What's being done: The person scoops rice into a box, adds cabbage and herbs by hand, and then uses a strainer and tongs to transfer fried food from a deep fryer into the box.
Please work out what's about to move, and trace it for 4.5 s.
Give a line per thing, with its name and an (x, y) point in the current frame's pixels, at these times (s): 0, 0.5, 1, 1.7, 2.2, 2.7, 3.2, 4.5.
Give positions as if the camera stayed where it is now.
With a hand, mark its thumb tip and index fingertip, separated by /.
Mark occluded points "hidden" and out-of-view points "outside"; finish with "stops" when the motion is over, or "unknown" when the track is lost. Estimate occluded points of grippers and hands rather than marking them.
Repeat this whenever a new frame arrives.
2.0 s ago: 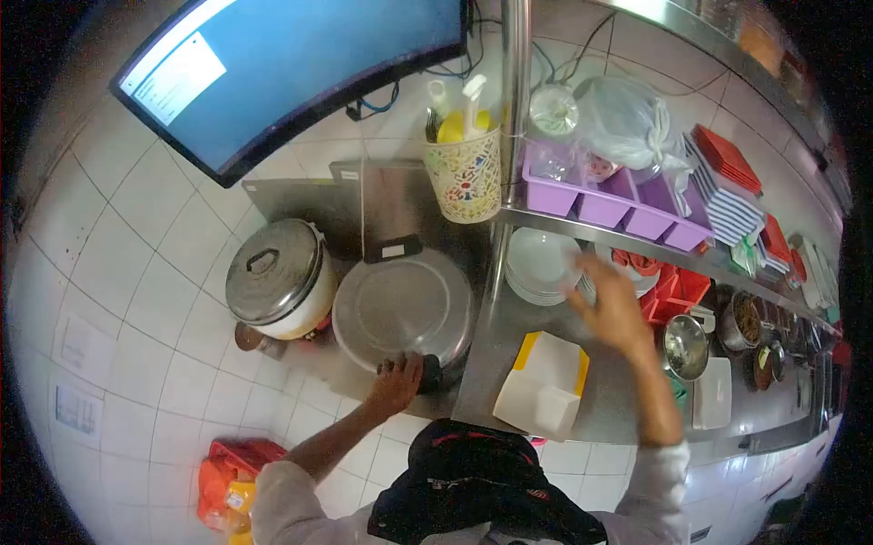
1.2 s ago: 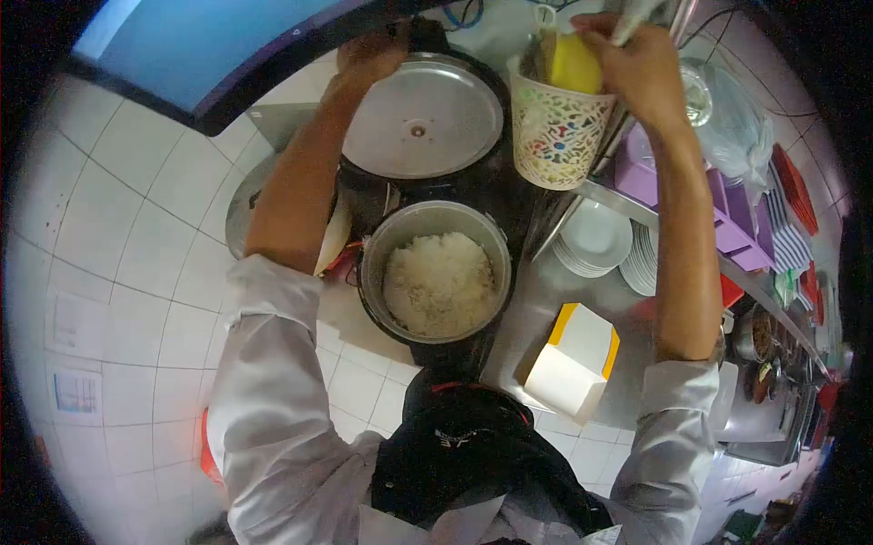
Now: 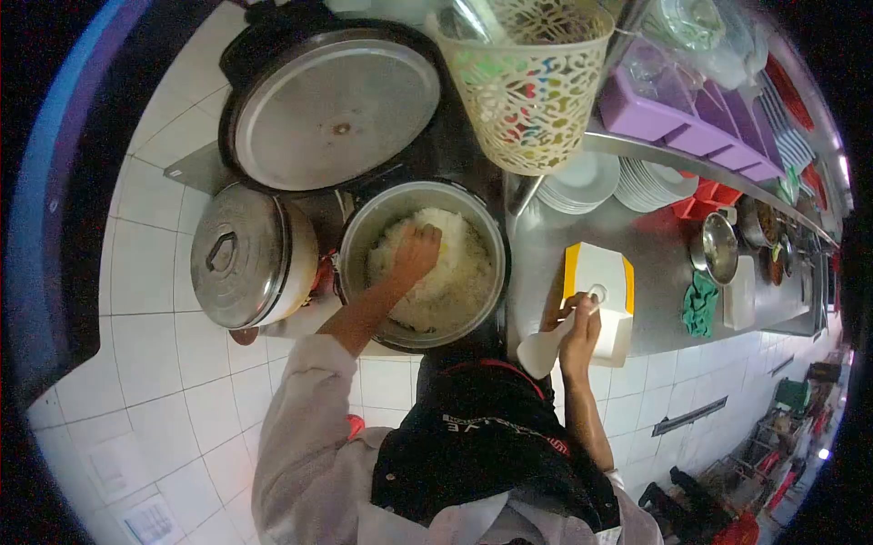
small yellow bowl: (436, 245) (448, 287) (448, 304) (444, 295) (445, 310) (447, 317) (442, 272) (389, 261)
white rice paddle: (557, 337) (585, 354) (594, 358) (596, 363) (591, 360) (561, 300) (488, 293) (404, 275)
molded rice portion: hidden hidden hidden hidden hidden hidden (443, 272) (389, 258)
left hand: (435, 248)/(433, 232) (447, 292)/(443, 287) (453, 314)/(445, 302) (441, 302)/(440, 284) (434, 307)/(445, 305) (473, 301)/(473, 295) (441, 269)/(448, 256) (370, 261)/(387, 240)
right hand: (587, 300)/(571, 305) (623, 325)/(604, 330) (636, 331)/(617, 335) (639, 337)/(621, 340) (633, 342)/(615, 338) (589, 343)/(596, 341) (509, 318)/(507, 304) (421, 309)/(413, 279)

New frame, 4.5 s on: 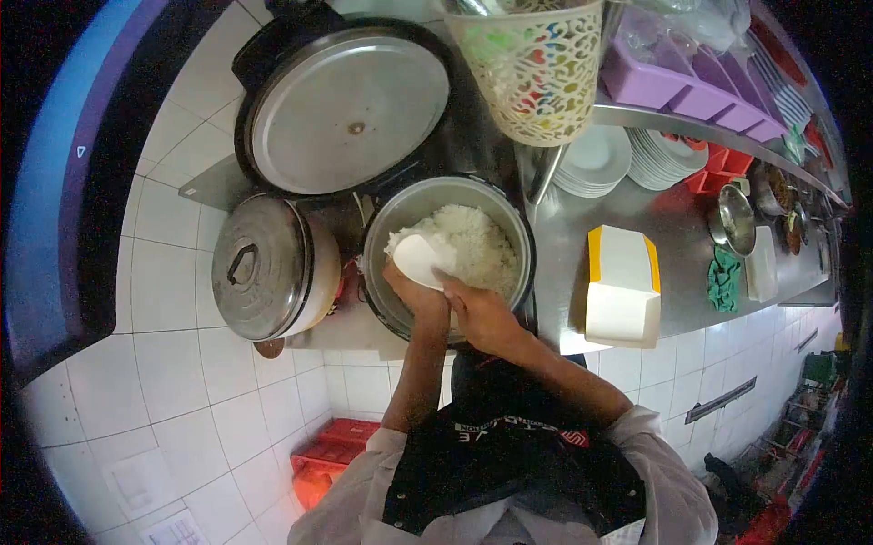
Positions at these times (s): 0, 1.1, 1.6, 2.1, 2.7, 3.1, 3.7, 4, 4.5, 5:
rice cooker lid: (349, 114) (349, 114) (349, 114) (349, 114) (349, 114) (349, 114) (369, 111) (345, 121) (427, 190) (510, 269)
small yellow bowl: (413, 255) (430, 272) (408, 271) (606, 298) (663, 309) (745, 167) outside outside outside hidden
white rice paddle: (430, 267) (453, 251) (484, 228) (692, 349) (711, 344) (751, 27) outside outside outside hidden
white and yellow takeout box: (622, 285) (622, 285) (622, 285) (622, 285) (622, 285) (622, 285) (622, 285) (621, 292) (636, 331) (749, 368)
molded rice portion: (413, 251) (430, 270) (409, 270) (609, 298) (651, 330) (686, 358) (686, 358) (634, 324) (653, 360) (748, 388)
left hand: (394, 255)/(410, 233) (398, 263)/(421, 248) (382, 275)/(391, 251) (594, 274)/(614, 277) (671, 330)/(678, 292) (838, 355)/(732, 132) (353, 47)/(345, 37) (293, 33)/(258, 31) (414, 193)/(363, 169) (523, 360)/(527, 317)
right hand: (450, 298)/(439, 268) (469, 270)/(463, 252) (502, 258)/(498, 236) (687, 370)/(693, 357) (708, 371)/(714, 355) unknown

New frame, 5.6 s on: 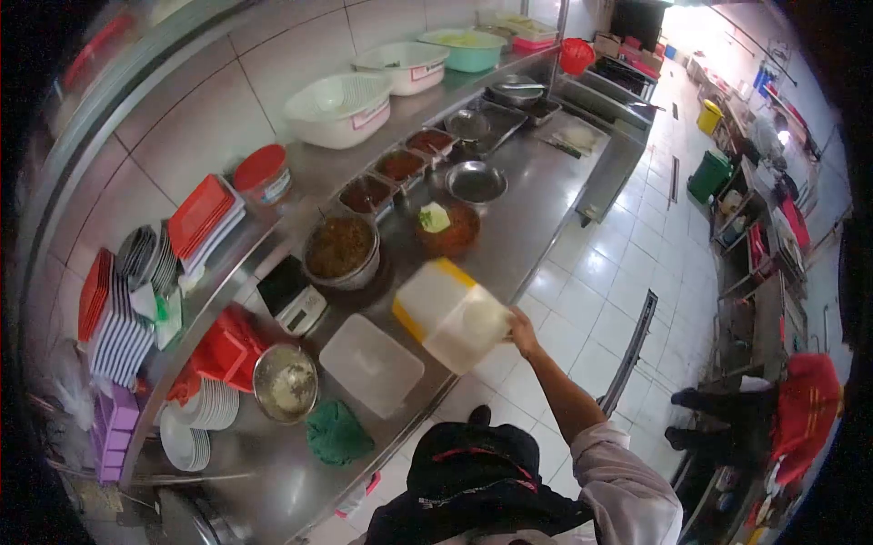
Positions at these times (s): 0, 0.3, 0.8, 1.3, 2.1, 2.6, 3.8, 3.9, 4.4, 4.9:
white and yellow takeout box: (453, 315) (428, 314) (425, 307) stops
molded rice portion: (480, 322) (455, 315) stops
cabbage leaf: hidden hidden hidden (471, 34) (465, 16) (431, 220) (445, 301) (447, 292) stops
green herb sprig: hidden hidden hidden hidden hidden hidden hidden hidden (383, 71) (385, 48)
left hand: (387, 506)/(371, 490) (444, 459)/(434, 447) (393, 262)/(387, 276) (382, 97)/(381, 90) (357, 102)/(358, 97) (422, 199)/(411, 203) (442, 287)/(422, 275) (436, 273)/(420, 263) (432, 204)/(429, 197) (427, 193)/(425, 185)
right hand: (508, 314)/(500, 309) (483, 295)/(484, 284) (475, 37)/(457, 24) (471, 22)/(462, 15) (478, 11)/(477, 10) (442, 178)/(434, 176) (446, 148)/(438, 145) (443, 70)/(438, 67) (391, 61)/(387, 63) (389, 39)/(388, 39)

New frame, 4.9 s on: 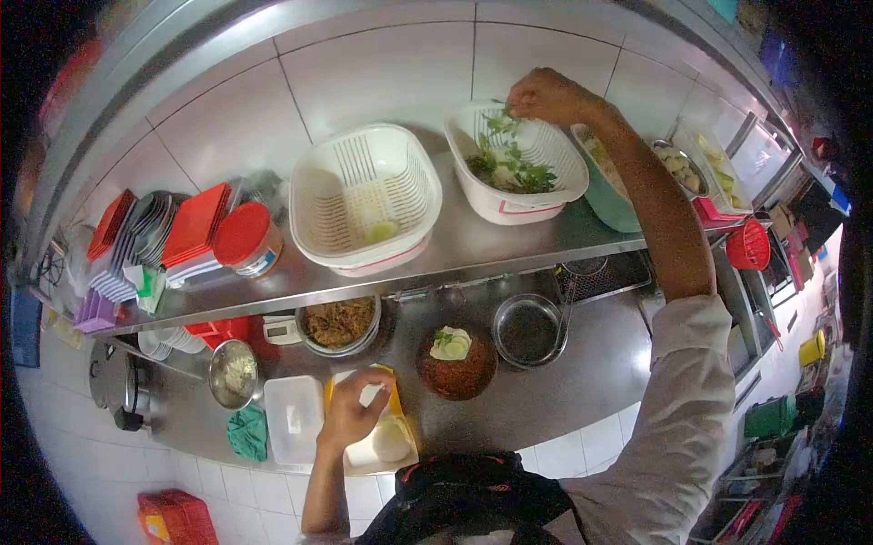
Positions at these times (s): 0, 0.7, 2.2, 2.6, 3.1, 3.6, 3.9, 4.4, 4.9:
green herb sprig: (501, 123) (587, 114) (488, 153) (399, 434) (391, 424) stops
cucumber slice: (454, 349) (454, 349) (454, 349) (454, 349) (454, 349) (454, 349) (454, 346) (421, 410) (392, 430)
left hand: (386, 390)/(389, 382) (496, 164)/(502, 157) (453, 155)/(458, 141) (375, 444)/(379, 434) (383, 437)/(381, 428) (388, 440)/(388, 424) (389, 439)/(385, 426) (387, 431)/(384, 425) (376, 441)/(376, 433)
right hand: (513, 112)/(515, 109) (590, 112)/(586, 112) (494, 159)/(481, 153) (397, 442)/(396, 432) (394, 436)/(391, 426) (456, 352)/(461, 336) (454, 350)/(459, 335) (426, 417)/(424, 402) (392, 436)/(393, 431)

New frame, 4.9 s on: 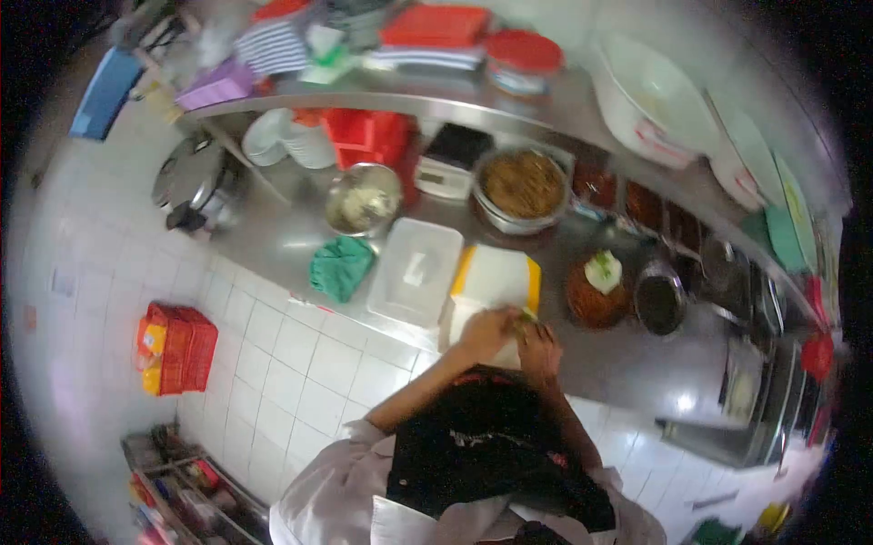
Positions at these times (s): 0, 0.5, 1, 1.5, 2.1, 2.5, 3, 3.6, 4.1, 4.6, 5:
small clear plastic cup: hidden hidden hidden hidden hidden hidden hidden (552, 25) outside (481, 311) (534, 334)
left hand: (512, 327)/(515, 319) (298, 62)/(302, 61) outside (524, 30)/(529, 21) (518, 34)/(540, 33) (509, 37)/(533, 44) (534, 39)/(551, 38) (546, 41)/(552, 39) outside (505, 341)/(515, 320) (553, 333)/(546, 314)
right hand: (522, 330)/(526, 325) (520, 347)/(520, 336) (548, 391)/(552, 384) (554, 401)/(559, 395) (571, 380)/(573, 377) (564, 368)/(569, 365) (574, 342)/(577, 337) (568, 349)/(573, 343) (565, 325)/(570, 317) (519, 328)/(509, 332) (548, 331)/(549, 335)

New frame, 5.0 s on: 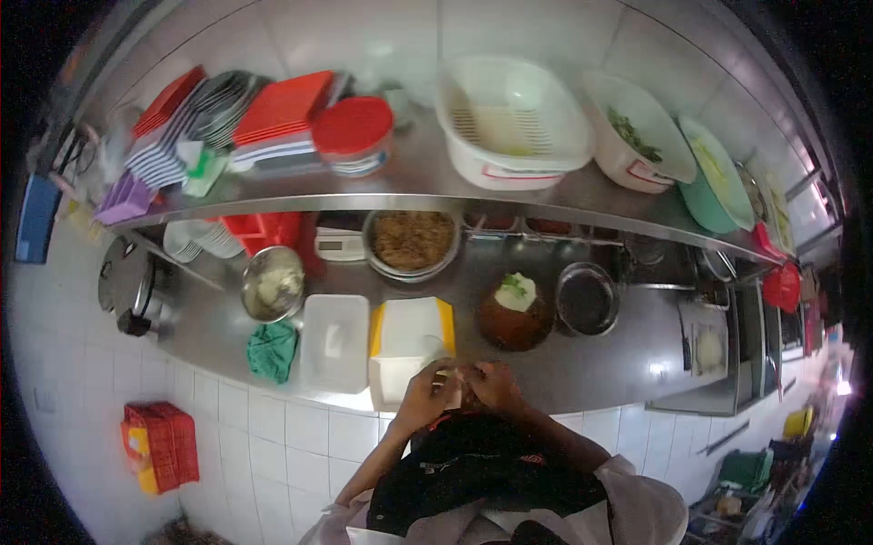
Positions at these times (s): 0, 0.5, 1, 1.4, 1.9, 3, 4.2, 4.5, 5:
small clear plastic cup: (447, 380) (485, 355) (501, 318) (518, 272) (515, 230) (528, 229) (520, 226) stops
left hand: (460, 380)/(452, 361) (489, 360)/(488, 340) (519, 327)/(506, 305) (535, 273)/(517, 261) (537, 230)/(519, 222) (553, 227)/(535, 218) (534, 227)/(526, 220) (548, 224)/(527, 207) (542, 225)/(525, 213)
right hand: (464, 372)/(469, 373) (537, 251)/(554, 230) (562, 231)/(569, 222) (572, 234)/(572, 232) (593, 227)/(596, 222) (605, 236)/(599, 230) (591, 226)/(591, 234) stops

